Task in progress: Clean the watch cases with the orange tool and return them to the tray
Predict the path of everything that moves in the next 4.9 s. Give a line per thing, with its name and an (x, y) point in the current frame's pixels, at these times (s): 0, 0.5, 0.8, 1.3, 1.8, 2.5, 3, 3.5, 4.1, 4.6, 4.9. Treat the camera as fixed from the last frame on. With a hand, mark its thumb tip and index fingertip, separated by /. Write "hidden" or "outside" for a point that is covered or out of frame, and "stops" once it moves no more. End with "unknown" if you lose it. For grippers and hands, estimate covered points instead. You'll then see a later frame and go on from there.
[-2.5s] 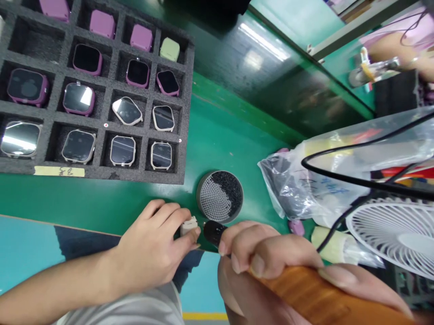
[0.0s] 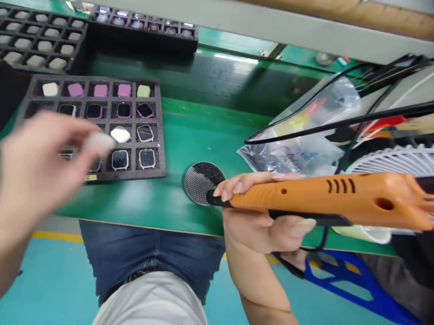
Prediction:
orange electric screwdriver: (319, 199) (283, 188) (273, 189) (237, 206) (214, 199) (277, 183) (264, 177) (238, 199) (219, 195) (227, 194) (284, 188)
white watch case: hidden (174, 205) (174, 206) (177, 211) (178, 211) (180, 209) (182, 208) (178, 210) stops
right hand: (309, 223)/(277, 181) (276, 208)/(251, 175) (276, 214)/(247, 176) (254, 233)/(232, 191) (223, 218)/(211, 185) (279, 197)/(264, 161) (262, 189)/(249, 161) (259, 212)/(238, 175) (233, 209)/(220, 178) (245, 220)/(215, 179) (290, 206)/(262, 170)

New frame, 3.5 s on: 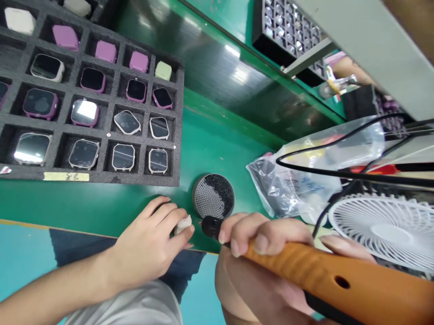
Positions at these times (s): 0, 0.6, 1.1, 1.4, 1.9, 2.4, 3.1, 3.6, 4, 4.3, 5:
orange electric screwdriver: (325, 275) (298, 264) (334, 281) (388, 271) (374, 268) (370, 270) (327, 287) (298, 277) (284, 272) (326, 283) (340, 260)
left hand: (188, 239)/(191, 228) (188, 238)/(191, 229) (189, 240)/(190, 230) (183, 242)/(192, 230) (184, 236)/(190, 230) (187, 236)/(191, 228) (185, 236)/(192, 232) (185, 235)/(192, 230) (186, 235)/(189, 232) (187, 236)/(192, 229) (175, 239)/(189, 227)
right hand: (382, 321)/(325, 238) (344, 310)/(294, 234) outside/(300, 243) (396, 300)/(345, 230) (383, 296)/(333, 228) (386, 298)/(338, 229) outside/(335, 259) (337, 323)/(308, 255) (314, 315)/(295, 257) outside/(318, 246) (395, 310)/(317, 228)

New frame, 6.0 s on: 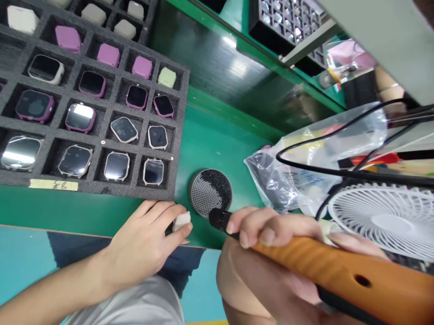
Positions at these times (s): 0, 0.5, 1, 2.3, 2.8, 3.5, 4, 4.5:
orange electric screwdriver: (339, 275) (296, 266) (282, 262) hidden (370, 280) (416, 320) (398, 308) (414, 310)
gray foam tray with yellow label: (85, 101) (85, 101) (85, 101) (85, 101) (85, 101) (99, 121) (88, 95) (88, 52)
white watch case: (46, 69) (46, 69) (46, 69) (46, 69) (46, 69) (47, 78) (14, 10) outside
white watch case: (181, 220) (181, 222) (181, 221) outside outside outside outside outside
white watch case: (22, 20) (22, 20) (22, 20) (22, 20) (22, 20) outside outside hidden
left hand: (182, 233)/(189, 225) (180, 233)/(189, 226) (182, 232)/(188, 226) (3, 23)/outside outside outside outside outside
right hand: outside/(335, 238) (296, 294)/(305, 239) (275, 278)/(284, 235) unknown

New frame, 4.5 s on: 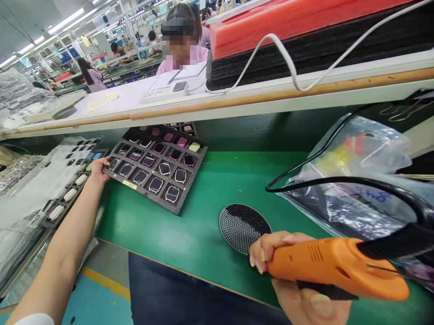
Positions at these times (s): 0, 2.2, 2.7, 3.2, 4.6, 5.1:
orange electric screwdriver: (329, 265) (329, 266) (337, 272) (331, 270) (317, 267) (314, 263)
gray foam tray with yellow label: (153, 161) (173, 136) (171, 139) (141, 172) (145, 180) (149, 184)
black foam tray of beige cases: (182, 129) (176, 148) (176, 157) (144, 212) (148, 224) (170, 214)
white watch case: (145, 143) hidden (152, 135) (127, 162) (154, 156) (165, 169)
white watch case: (134, 139) hidden hidden (111, 165) (154, 144) (177, 160)
white watch case: hidden hidden hidden (115, 153) (170, 142) (194, 172)
left hand: (108, 147)/(114, 148) (139, 133)/(143, 137) (129, 145)/(134, 149) (93, 187)/(99, 189) (147, 141)/(144, 140) (181, 146)/(179, 145)
right hand: (324, 298)/(283, 243) (330, 299)/(285, 246) (320, 300)/(285, 245) (315, 297)/(285, 244) (322, 289)/(283, 251) unknown

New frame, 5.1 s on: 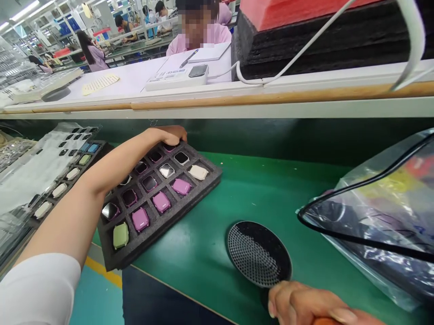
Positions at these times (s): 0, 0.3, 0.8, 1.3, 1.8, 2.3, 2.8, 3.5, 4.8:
orange electric screwdriver: outside outside hidden hidden hidden outside (353, 317) outside hidden
gray foam tray with yellow label: (148, 188) (146, 184) (142, 175) stops
white watch case: (198, 172) (195, 169) (187, 164) (195, 175) (201, 219) (207, 261) (220, 282) (225, 292) (222, 291)

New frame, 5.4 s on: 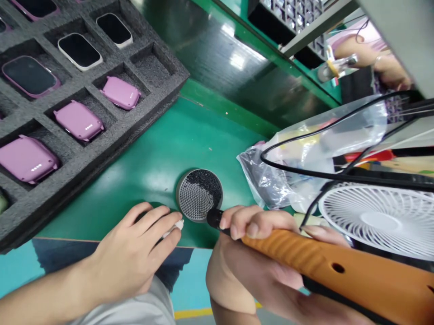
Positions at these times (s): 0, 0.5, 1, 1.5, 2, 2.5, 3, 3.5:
orange electric screwdriver: (329, 266) (312, 293) (283, 278) (264, 282) (260, 276) (244, 274) (317, 283) (303, 272)
left hand: (164, 243)/(179, 230) (176, 242)/(182, 230) (176, 242)/(182, 228) (177, 240)/(182, 229) (177, 239)/(181, 228) (176, 239)/(181, 229) (170, 244)/(179, 229) (164, 239)/(175, 228)
right hand: outside/(318, 232) (350, 305)/(327, 276) (317, 288)/(287, 275) (298, 282)/(231, 268) (279, 300)/(236, 273) (264, 279)/(222, 267) outside/(312, 246) outside/(298, 243)

